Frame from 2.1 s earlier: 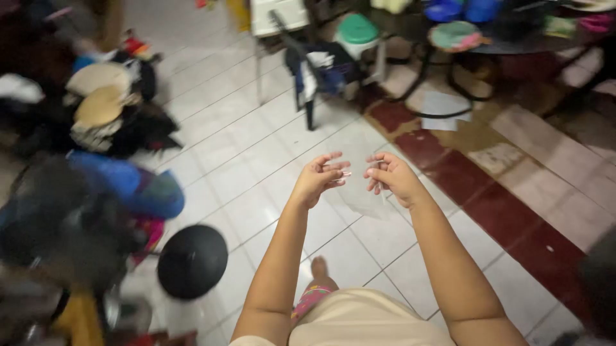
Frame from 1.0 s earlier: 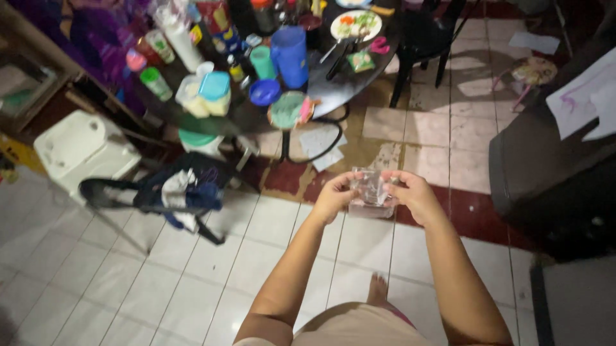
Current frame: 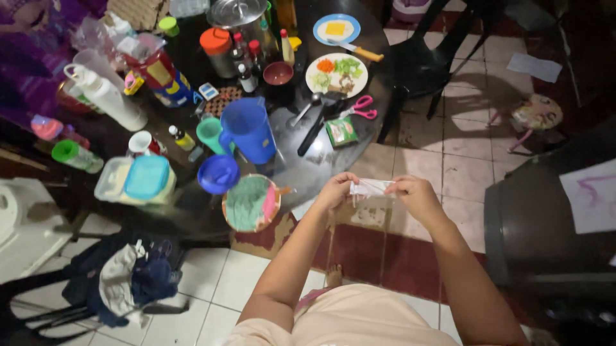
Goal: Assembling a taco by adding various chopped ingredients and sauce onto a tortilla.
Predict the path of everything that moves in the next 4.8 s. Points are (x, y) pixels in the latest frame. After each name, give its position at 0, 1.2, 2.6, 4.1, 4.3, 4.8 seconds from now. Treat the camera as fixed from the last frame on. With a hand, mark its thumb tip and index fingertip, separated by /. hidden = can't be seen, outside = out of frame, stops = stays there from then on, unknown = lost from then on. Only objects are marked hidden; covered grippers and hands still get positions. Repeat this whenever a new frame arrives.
clear plastic wrapper: (372, 188) (312, 140) stops
metal spoon: (307, 110) (307, 110) (341, 85) (356, 75) (364, 78) (357, 56)
left hand: (356, 182)/(357, 182) (298, 133)/(295, 131) (304, 103)/(301, 103) (356, 95)/(342, 89) (353, 91)/(341, 88) (340, 87)/(339, 83)
right hand: (398, 192)/(388, 190) (399, 86)/(387, 82) (344, 79)/(338, 80) (369, 67)/(363, 70) (378, 68)/(371, 71) (373, 50)/(365, 53)

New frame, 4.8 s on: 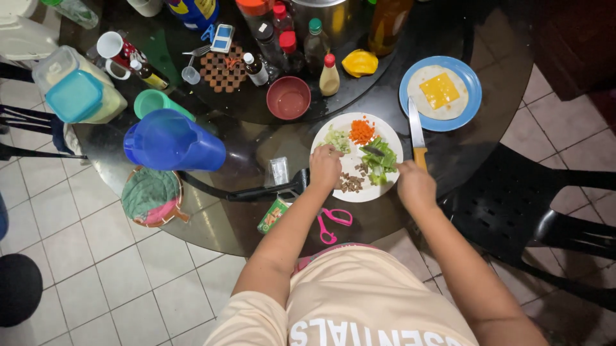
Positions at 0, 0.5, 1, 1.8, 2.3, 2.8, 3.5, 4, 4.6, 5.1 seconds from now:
metal spoon: (385, 159) (392, 122) (387, 122) (385, 139) (378, 144) stops
left hand: (338, 162)/(343, 158) (329, 142)/(331, 132) (331, 142)/(333, 134) (369, 139)/(360, 120) (366, 137)/(361, 125) (368, 136)/(361, 126) (358, 140)/(353, 130) (354, 140)/(353, 128) (357, 135)/(357, 129) (357, 132)/(356, 128)
right hand: (404, 174)/(395, 166) (407, 130)/(403, 125) (402, 126)/(397, 123) (403, 140)/(400, 138) (398, 142)/(393, 137) (397, 142)/(393, 137) (399, 142)/(393, 138) (399, 141)/(394, 138) (404, 141)/(398, 138) (404, 140)/(399, 137)

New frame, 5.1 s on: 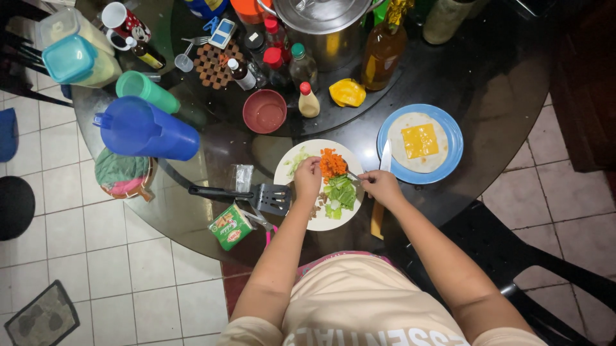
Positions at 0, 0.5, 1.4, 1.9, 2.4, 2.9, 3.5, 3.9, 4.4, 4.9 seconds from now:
metal spoon: (350, 174) (351, 173) (396, 158) (436, 162) (433, 168) (428, 166) (433, 166) (439, 168) (442, 169) (445, 172)
kitchen knife with orange handle: (384, 173) (384, 173) (384, 173) (384, 173) (391, 192) (379, 185) (385, 179) stops
blue plate with tortilla and cheese: (420, 144) (420, 144) (420, 144) (420, 144) (420, 144) (420, 144) (422, 153) (418, 157) (427, 157) (423, 159)
spoonful of diced carrots: (333, 164) (333, 164) (380, 145) (424, 147) (422, 154) (417, 150) (423, 150) (431, 152) (435, 152) (437, 156)
left hand: (317, 164)/(318, 159) (317, 164)/(319, 159) (353, 147)/(356, 137) (386, 141)/(391, 135) (386, 174)/(378, 170) (368, 166)/(359, 163) (392, 138)/(396, 136) (391, 123)/(398, 119) (387, 139)/(382, 127) (398, 129)/(401, 122)
right hand: (362, 183)/(360, 178) (364, 183)/(361, 177) (407, 169)/(404, 163) (447, 174)/(445, 168) (443, 181)/(441, 175) (437, 178)/(435, 172) (441, 178)/(438, 172) (446, 181)/(445, 176) (450, 181)/(448, 176) (451, 186)/(450, 180)

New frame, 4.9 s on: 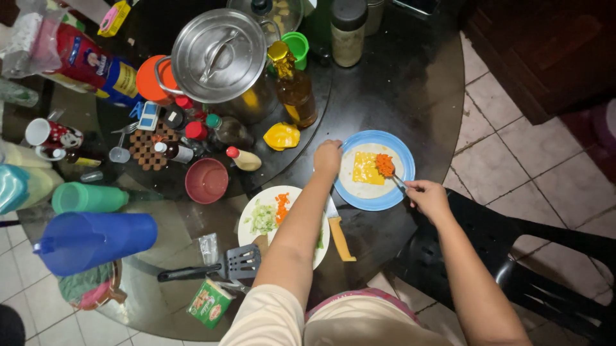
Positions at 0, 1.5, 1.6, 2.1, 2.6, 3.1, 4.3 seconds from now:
blue plate with tortilla and cheese: (373, 170) (379, 186) stops
left hand: (341, 149)/(341, 142) (375, 175)/(373, 159) (372, 174)/(373, 160) (359, 175)/(365, 165) (370, 171)/(374, 161) (370, 179)/(372, 176) (377, 185)/(382, 179)
right hand: (407, 190)/(405, 184) (400, 197)/(400, 190) (401, 197)/(399, 190) (404, 198)/(400, 189) stops

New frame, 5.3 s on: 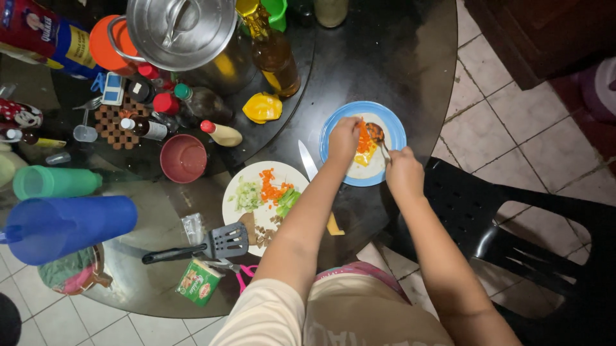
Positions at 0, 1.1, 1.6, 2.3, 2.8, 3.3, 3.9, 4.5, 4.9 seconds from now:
metal spoon: (383, 146) (386, 154) (385, 161) (389, 150) (387, 149) (356, 160) (263, 182) (238, 177) (246, 183)
left hand: (357, 127)/(359, 119) (368, 148)/(371, 143) (361, 146)/(362, 142) (351, 141)/(353, 137) (353, 129)/(355, 126) (312, 130)/(312, 123) (239, 203)/(230, 189) (241, 204)/(220, 187) (246, 198)/(229, 183)
right hand: (391, 161)/(390, 153) (394, 169)/(394, 162) (394, 176)/(393, 170) (399, 163)/(396, 159) (396, 167)/(396, 158) (373, 174)/(371, 166) (282, 188)/(274, 184) (255, 175)/(247, 173) (263, 181)/(257, 183)

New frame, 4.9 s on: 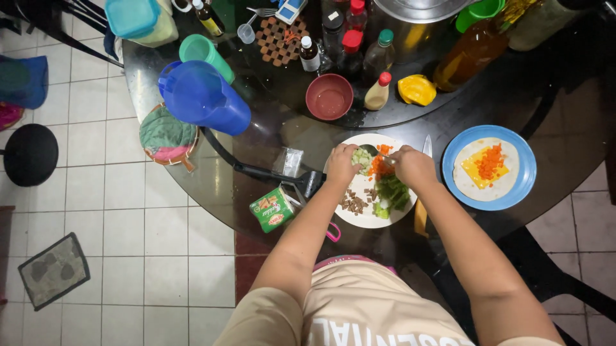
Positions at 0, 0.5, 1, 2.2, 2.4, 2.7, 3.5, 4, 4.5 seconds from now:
metal spoon: (379, 155) (383, 162) (383, 164) (421, 164) (468, 177) (507, 195) (507, 191) (511, 191) (516, 189)
spoonful of pale green diced vegetable: (361, 157) (366, 161) (365, 162) (403, 155) (451, 164) (494, 179) (496, 174) (500, 173) (503, 174)
left hand: (360, 168)/(356, 147) (365, 160)/(365, 151) (352, 162)/(355, 151) (377, 144)/(377, 146) (418, 148)/(419, 149) (464, 165)/(467, 161) (486, 168)/(487, 163) (497, 170)/(499, 162) (499, 170)/(498, 162)
right hand: (399, 161)/(388, 160) (396, 170)/(392, 163) (396, 171)/(393, 166) (436, 175)/(435, 169) (481, 193)/(480, 186) (516, 212)/(517, 206) (510, 209)/(512, 198) (513, 211)/(514, 199) (517, 211)/(518, 198)

